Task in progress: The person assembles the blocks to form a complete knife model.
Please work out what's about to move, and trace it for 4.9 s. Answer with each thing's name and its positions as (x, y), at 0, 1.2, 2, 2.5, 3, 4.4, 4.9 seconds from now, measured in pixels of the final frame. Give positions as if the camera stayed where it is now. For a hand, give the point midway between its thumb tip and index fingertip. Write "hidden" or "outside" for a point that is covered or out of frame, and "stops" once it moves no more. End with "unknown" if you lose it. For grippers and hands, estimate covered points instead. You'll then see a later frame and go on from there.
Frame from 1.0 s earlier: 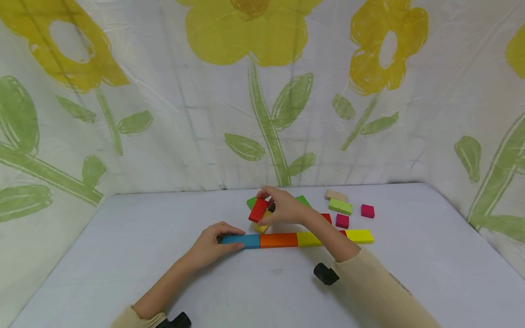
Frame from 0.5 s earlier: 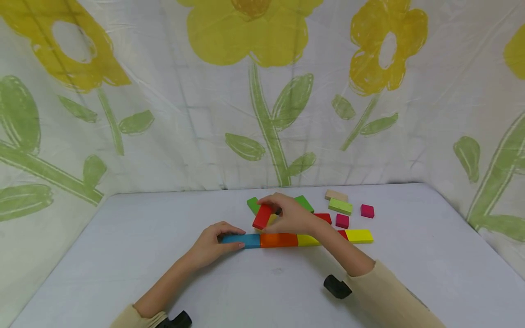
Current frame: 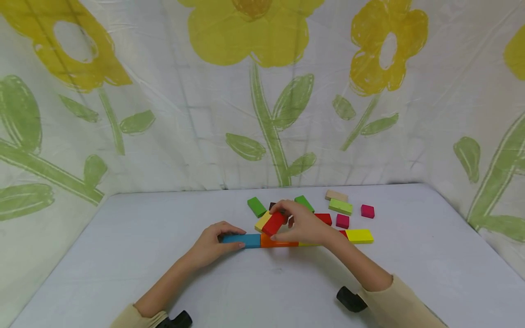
red rectangular block: (274, 224) (292, 254) (294, 269) (293, 272) (294, 273) (287, 251) (287, 252)
right hand: (268, 226) (288, 258) (289, 271) (291, 268) (293, 272) (285, 251) (285, 253)

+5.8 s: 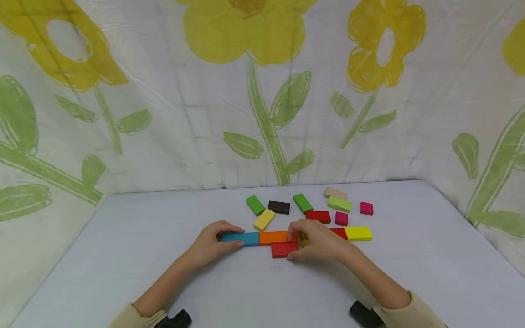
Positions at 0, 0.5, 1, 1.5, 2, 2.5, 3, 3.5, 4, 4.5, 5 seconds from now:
pale yellow block: (264, 220) (264, 220) (264, 220) (264, 220) (264, 220) (264, 220) (264, 221) (263, 221) (266, 222) (277, 230) (287, 245)
right hand: (285, 251) (276, 248) (270, 253) (271, 253) (269, 229) (262, 218) (260, 223) (260, 223) (262, 223) (273, 231) (282, 247)

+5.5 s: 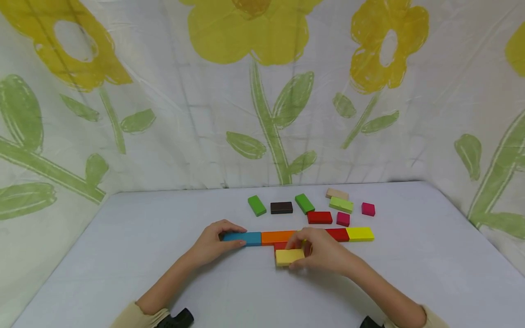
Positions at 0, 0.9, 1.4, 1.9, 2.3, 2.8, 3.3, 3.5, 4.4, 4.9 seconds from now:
right hand: (284, 260) (285, 265) (285, 265) (285, 265) (285, 264) (292, 244) (296, 210) (298, 202) stops

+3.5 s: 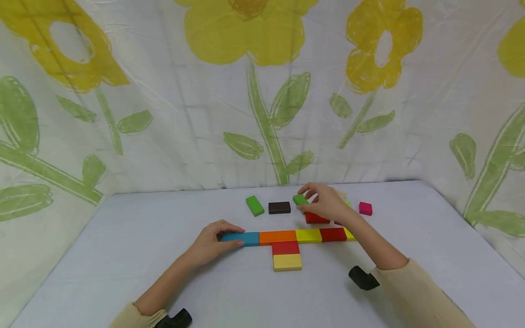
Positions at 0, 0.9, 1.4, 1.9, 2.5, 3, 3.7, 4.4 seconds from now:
green rectangular block: (302, 203) (302, 203) (302, 203) (300, 201) (299, 198) (301, 209) (295, 242) (289, 269)
right hand: (295, 202) (296, 200) (295, 200) (294, 198) (293, 196) (293, 207) (287, 243) (282, 268)

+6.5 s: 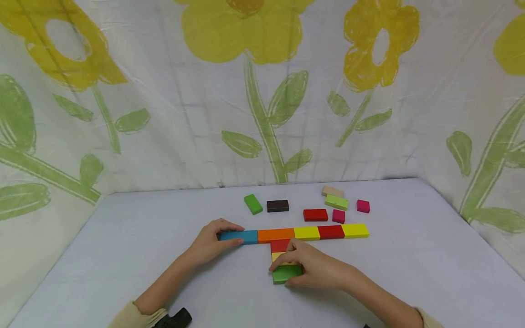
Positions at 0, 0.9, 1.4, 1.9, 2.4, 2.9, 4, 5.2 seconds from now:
left hand: (240, 236) (242, 232) (265, 250) (282, 259) (286, 265) (286, 266) unknown
right hand: (274, 280) (280, 268) (292, 250) (306, 221) (318, 194) (331, 191) (335, 203) (328, 199)

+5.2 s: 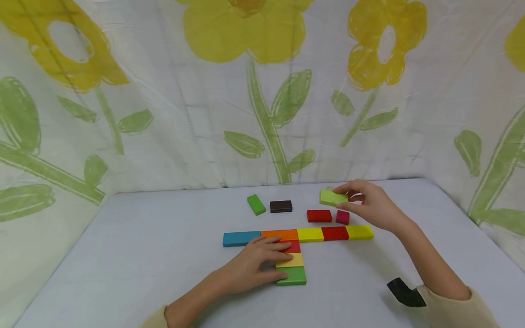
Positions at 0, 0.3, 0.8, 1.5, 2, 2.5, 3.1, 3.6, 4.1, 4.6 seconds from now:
light lime-green block: (334, 198) (327, 214) (317, 232) (313, 242) stops
right hand: (332, 200) (326, 216) (316, 233) (310, 243) (310, 244) (310, 246) (309, 247) (307, 242) stops

